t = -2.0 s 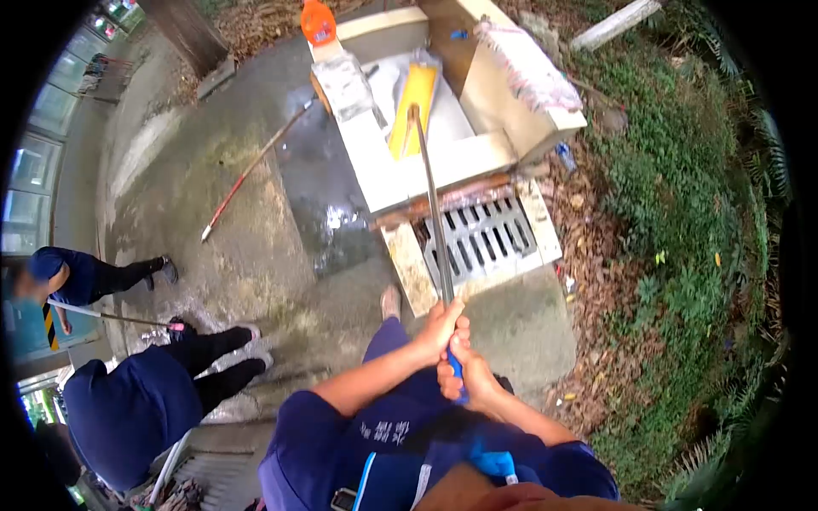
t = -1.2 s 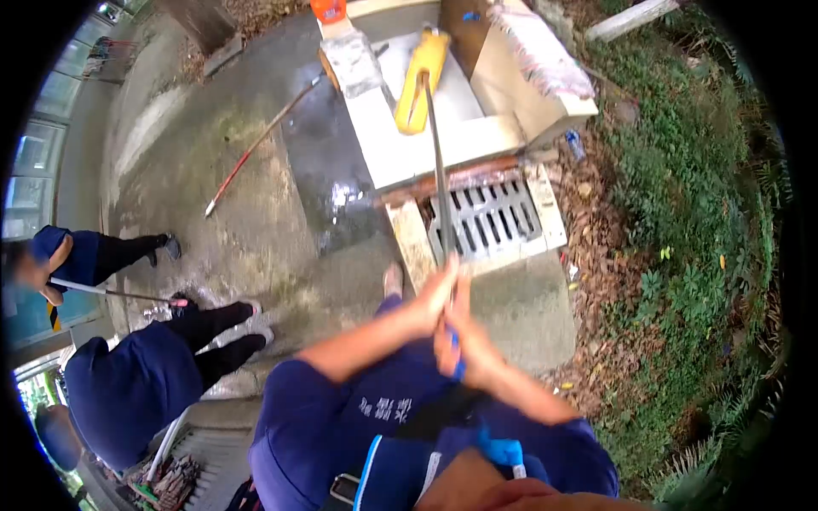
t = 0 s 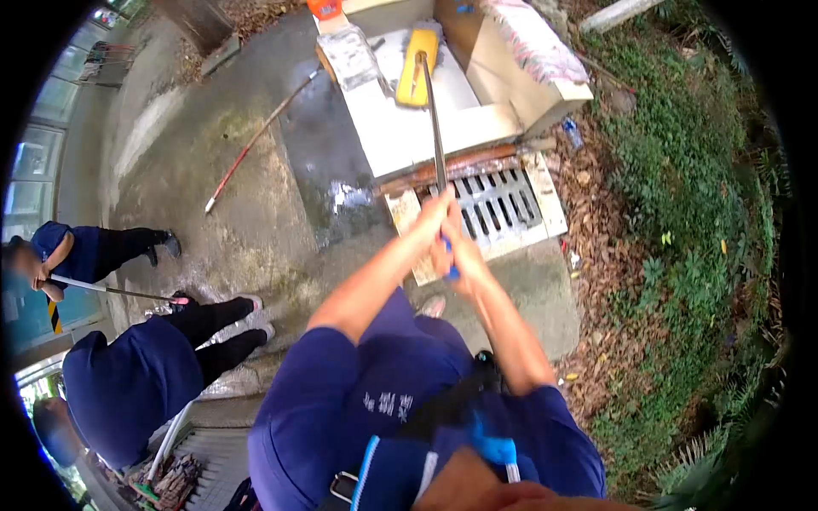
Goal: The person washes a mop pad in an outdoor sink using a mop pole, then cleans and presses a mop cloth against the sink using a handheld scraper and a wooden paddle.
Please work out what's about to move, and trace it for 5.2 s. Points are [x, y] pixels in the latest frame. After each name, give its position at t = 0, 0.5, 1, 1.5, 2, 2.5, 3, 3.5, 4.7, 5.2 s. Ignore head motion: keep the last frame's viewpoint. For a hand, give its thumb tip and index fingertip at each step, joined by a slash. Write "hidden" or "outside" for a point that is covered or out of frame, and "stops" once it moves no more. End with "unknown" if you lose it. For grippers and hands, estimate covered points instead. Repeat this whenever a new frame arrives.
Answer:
yellow flat mop with metal pole: [419, 66] [414, 56] [409, 64] [410, 65] [419, 63] [414, 67] [403, 77] [398, 76] [423, 65] [418, 75]
left hand: [452, 192]/[453, 217] [457, 199]/[459, 220] [459, 232]/[458, 269] [468, 264]/[467, 295] [464, 249]/[464, 275] [457, 244]/[455, 267] [473, 238]/[475, 257] [460, 207]/[468, 228] [476, 261]/[469, 287] [468, 258]/[466, 279]
right hand: [447, 221]/[442, 242] [450, 236]/[445, 256] [447, 275]/[444, 297] [451, 307]/[448, 321] [445, 305]/[440, 322] [443, 280]/[440, 301] [459, 274]/[460, 290] [453, 258]/[453, 267] [458, 300]/[458, 320] [450, 289]/[446, 313]

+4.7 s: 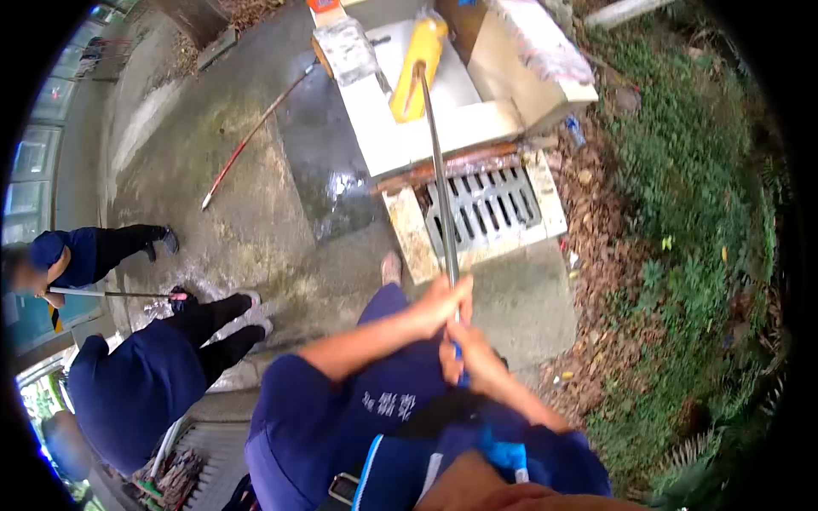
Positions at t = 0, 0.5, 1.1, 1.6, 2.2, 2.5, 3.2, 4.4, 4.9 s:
yellow flat mop with metal pole: [419, 69] [413, 80] [406, 72] [411, 73] [402, 86] [405, 87] [397, 85] [405, 72] [397, 73]
left hand: [471, 276]/[463, 302] [463, 272]/[460, 294] [461, 213]/[457, 224] [463, 202]/[457, 221] [453, 266]/[448, 286] [455, 222]/[452, 237] [448, 300]/[446, 322] [457, 215]/[453, 240] [456, 246]/[450, 269]
right hand: [451, 318]/[450, 337] [444, 306]/[439, 330] [447, 233]/[446, 254] [454, 219]/[448, 241] [431, 299]/[430, 320] [442, 238]/[436, 258] [428, 342]/[422, 365] [443, 238]/[437, 260] [435, 277]/[434, 302]

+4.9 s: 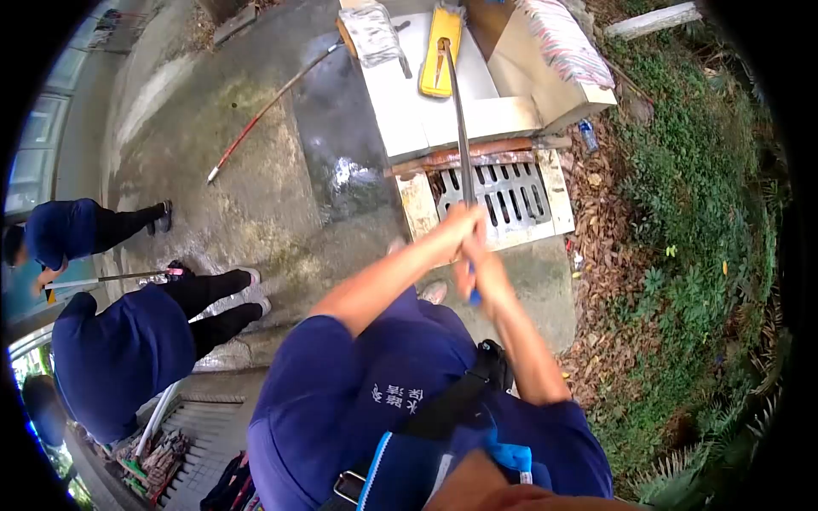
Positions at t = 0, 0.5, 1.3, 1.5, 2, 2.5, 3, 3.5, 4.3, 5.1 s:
yellow flat mop with metal pole: [444, 49] [448, 60] [398, 64] [363, 55] [335, 41] outside outside outside outside outside
left hand: [483, 224]/[476, 246] [491, 261]/[485, 291] [301, 357]/[301, 364] [280, 301]/[281, 306] [295, 161]/[292, 172] [332, 81]/[333, 88] [372, 31]/[365, 43] [381, 46]/[373, 48] [375, 33]/[368, 32] [376, 27]/[363, 29]
right hand: [464, 251]/[461, 277] [468, 298]/[465, 330] [483, 227]/[479, 237] [451, 222]/[449, 236] [425, 201]/[428, 222] [397, 86]/[367, 113] [364, 26]/[342, 27] [342, 22]/[327, 24] [334, 14]/[323, 14] [333, 10]/[319, 14]

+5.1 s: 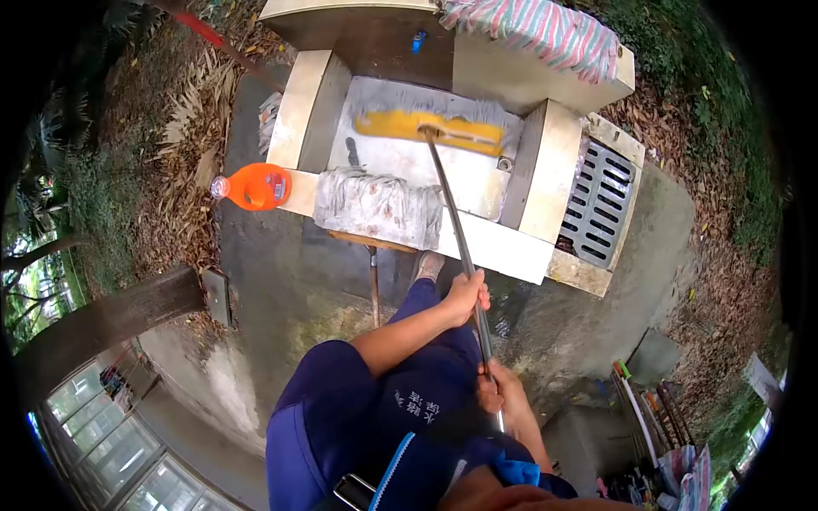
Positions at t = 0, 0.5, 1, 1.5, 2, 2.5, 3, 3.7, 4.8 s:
yellow flat mop with metal pole: [428, 130] [427, 137] [438, 127] [437, 125] [428, 113] [428, 111] [449, 109] [422, 109] [458, 268]
left hand: [478, 266]/[483, 289] [478, 262]/[479, 283] [479, 244]/[482, 265] [473, 235]/[475, 252] [466, 215]/[469, 234] [464, 210]/[467, 228] [466, 215]/[468, 232] [464, 205]/[461, 215] [536, 359]/[522, 376]
right hand: [496, 353]/[485, 367] [492, 344]/[483, 358] [491, 316]/[484, 330] [487, 303]/[480, 317] [478, 282]/[470, 295] [477, 288]/[467, 300] [479, 295]/[469, 308] [475, 294]/[468, 305] [536, 480]/[546, 467]

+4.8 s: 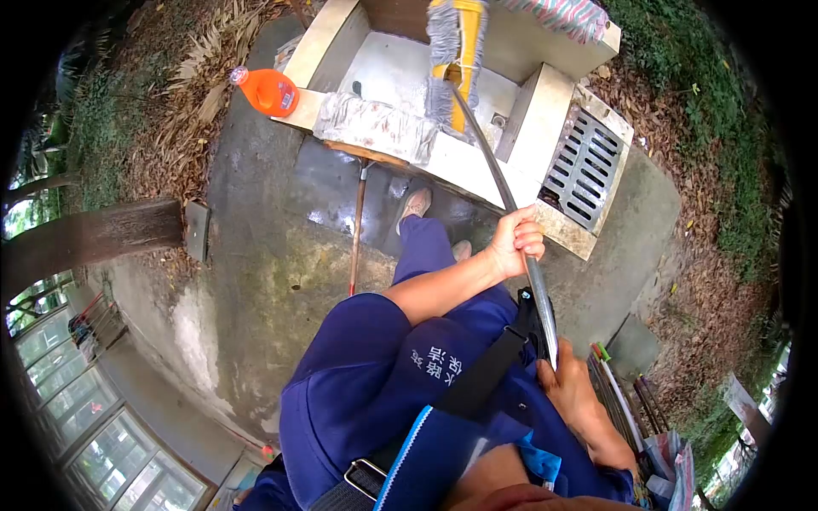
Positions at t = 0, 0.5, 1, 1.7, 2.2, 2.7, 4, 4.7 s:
yellow flat mop with metal pole: [455, 74] [416, 70] [426, 56] [428, 62] [431, 64] [435, 56] [434, 77] [426, 49]
left hand: [530, 206]/[516, 227] [464, 153]/[472, 170] [471, 140]/[474, 148] [488, 151]/[492, 168] [479, 151]/[484, 166] [473, 140]/[474, 150] [485, 164]/[488, 181] [470, 138]/[471, 153]
right hand: [545, 363]/[555, 348] [485, 199]/[475, 204] [488, 183]/[476, 189] [504, 200]/[494, 211] [489, 187]/[479, 194] [483, 178]/[474, 185] [497, 206]/[489, 216] [475, 176]/[464, 187]

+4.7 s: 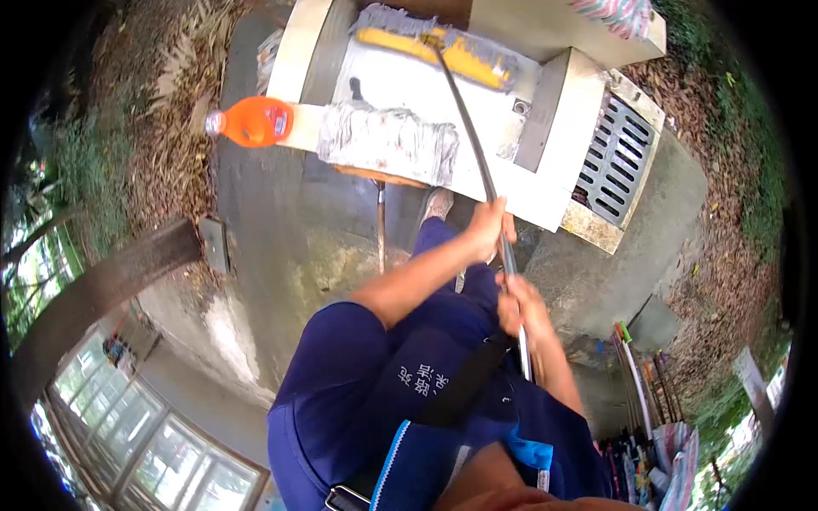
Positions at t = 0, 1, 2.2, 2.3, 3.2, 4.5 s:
yellow flat mop with metal pole: [436, 50] [448, 117] [390, 86] [429, 75] stops
wooden-headed cloth mop with red handle: [381, 171] [381, 171] [374, 172] [375, 171] [314, 162] [289, 103]
orange detergent bottle: [254, 121] [254, 121] [254, 121] [254, 121] [254, 121] outside
left hand: [505, 198]/[506, 218] [431, 253]/[429, 254] [391, 227]/[377, 214] [391, 225]/[378, 214] [334, 215]/[329, 211] [291, 184]/[289, 182]
right hand: [513, 277]/[500, 283] [497, 314]/[488, 316] [500, 272]/[510, 259] [461, 272]/[468, 262] [441, 261]/[445, 268] [270, 10]/[287, 2]

